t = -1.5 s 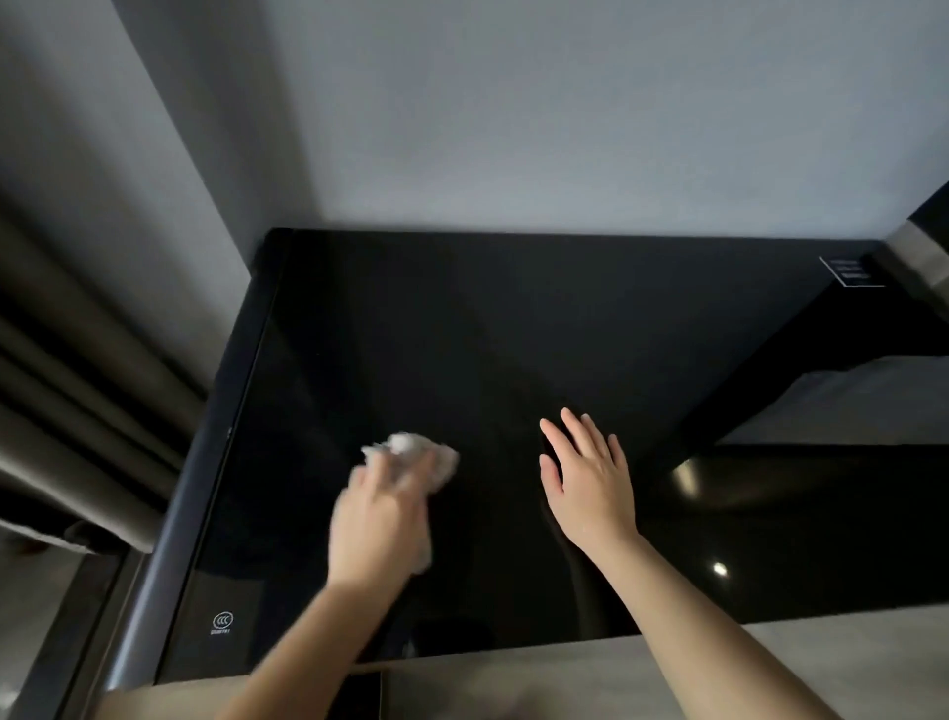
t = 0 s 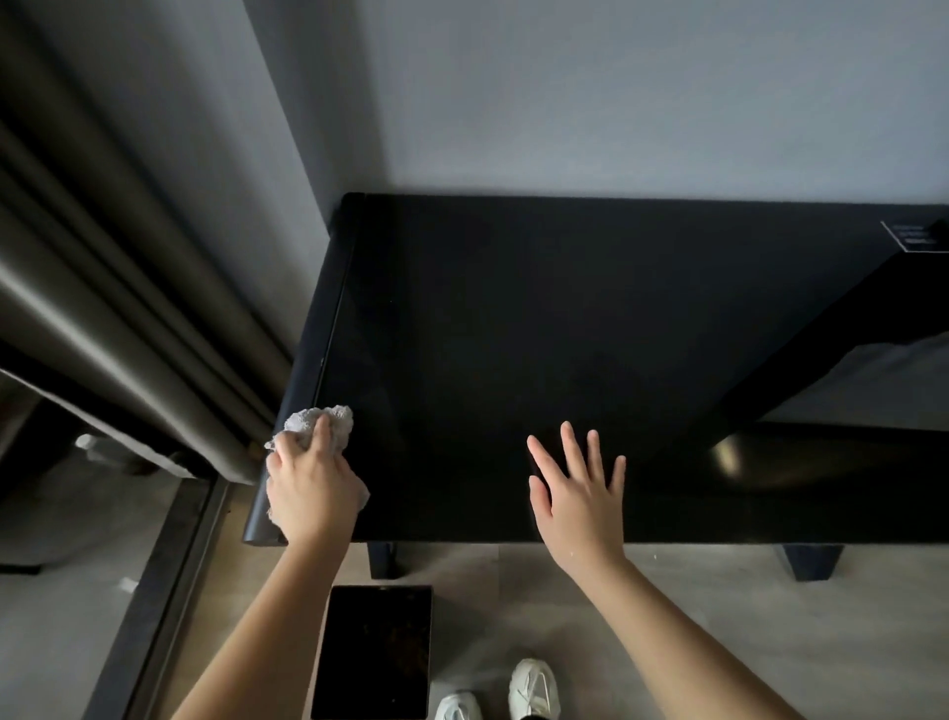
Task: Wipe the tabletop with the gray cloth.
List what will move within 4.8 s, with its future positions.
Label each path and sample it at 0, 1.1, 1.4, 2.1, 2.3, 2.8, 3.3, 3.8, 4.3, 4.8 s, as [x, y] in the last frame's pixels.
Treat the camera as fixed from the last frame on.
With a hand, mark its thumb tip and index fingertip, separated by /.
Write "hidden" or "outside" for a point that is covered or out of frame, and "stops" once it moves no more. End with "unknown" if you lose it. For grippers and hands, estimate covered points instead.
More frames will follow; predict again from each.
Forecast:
gray cloth: [316, 445] [582, 388] [643, 391] [452, 462] [373, 475] [278, 454] [303, 450] [358, 338] [365, 259] [366, 212]
left hand: [330, 461]/[322, 425] [506, 421]/[497, 376] [480, 432]/[467, 384] [307, 489]/[284, 429] [285, 503]/[271, 442] [249, 445]/[261, 412] [315, 483]/[335, 449] [371, 353]/[386, 326] [379, 257]/[387, 230] [376, 211]/[375, 189]
right hand: [534, 482]/[534, 440] [567, 412]/[551, 379] [611, 398]/[617, 368] [424, 486]/[429, 439] [347, 514]/[344, 461] [286, 435]/[283, 405] [389, 424]/[385, 393] [431, 371]/[428, 341] [424, 264]/[423, 241] [416, 242]/[424, 222]

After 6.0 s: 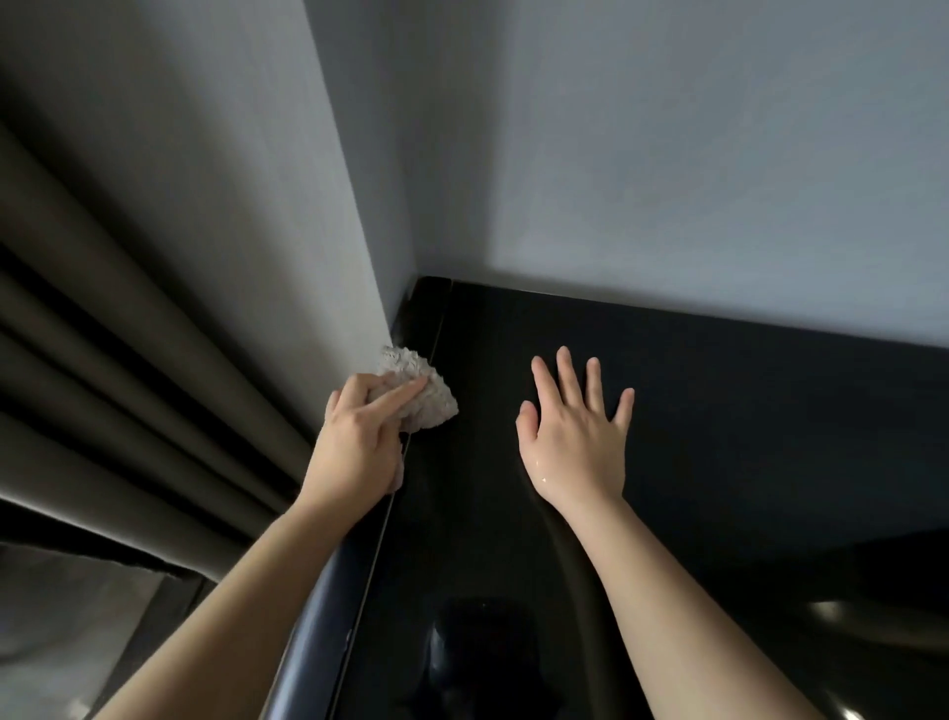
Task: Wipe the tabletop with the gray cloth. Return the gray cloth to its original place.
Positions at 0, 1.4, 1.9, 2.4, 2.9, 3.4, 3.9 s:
gray cloth: [403, 407] outside outside outside outside hidden hidden
left hand: [383, 411]/[418, 378] outside/[333, 695] outside outside outside unknown
right hand: [530, 398]/[539, 355] outside/[486, 650] outside outside outside unknown

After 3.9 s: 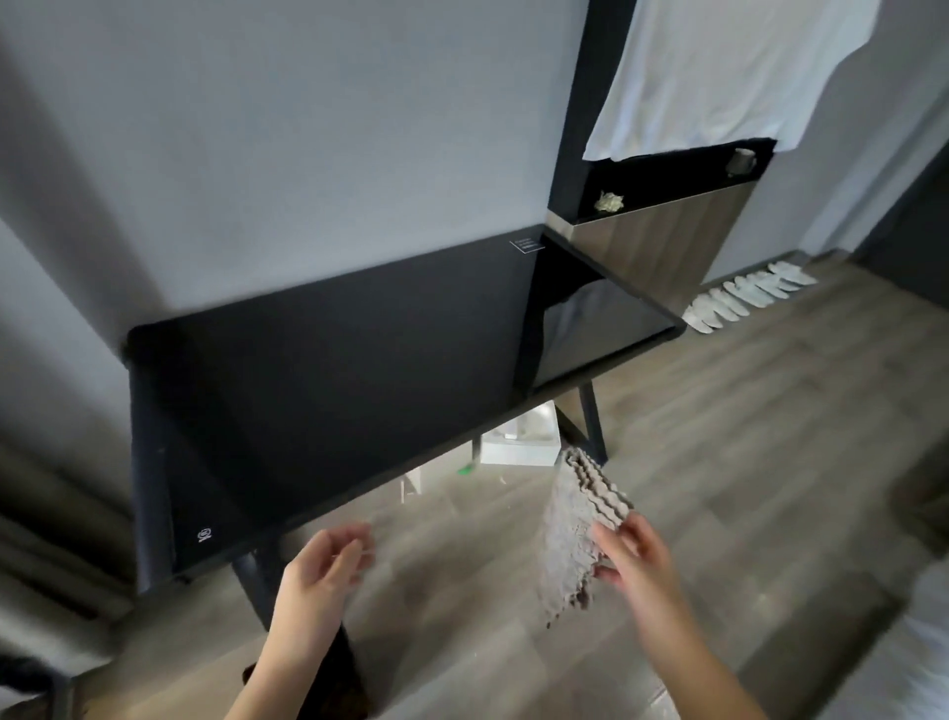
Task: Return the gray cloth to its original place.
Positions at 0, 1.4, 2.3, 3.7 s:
gray cloth: [580, 527] [827, 384] [821, 269] [696, 166]
left hand: [353, 548]/[371, 539] [694, 310]/[709, 308] [729, 261]/[739, 257] [686, 171]/[694, 178]
right hand: [588, 536]/[598, 540] [842, 385]/[844, 381] [826, 267]/[829, 264] [710, 159]/[695, 163]

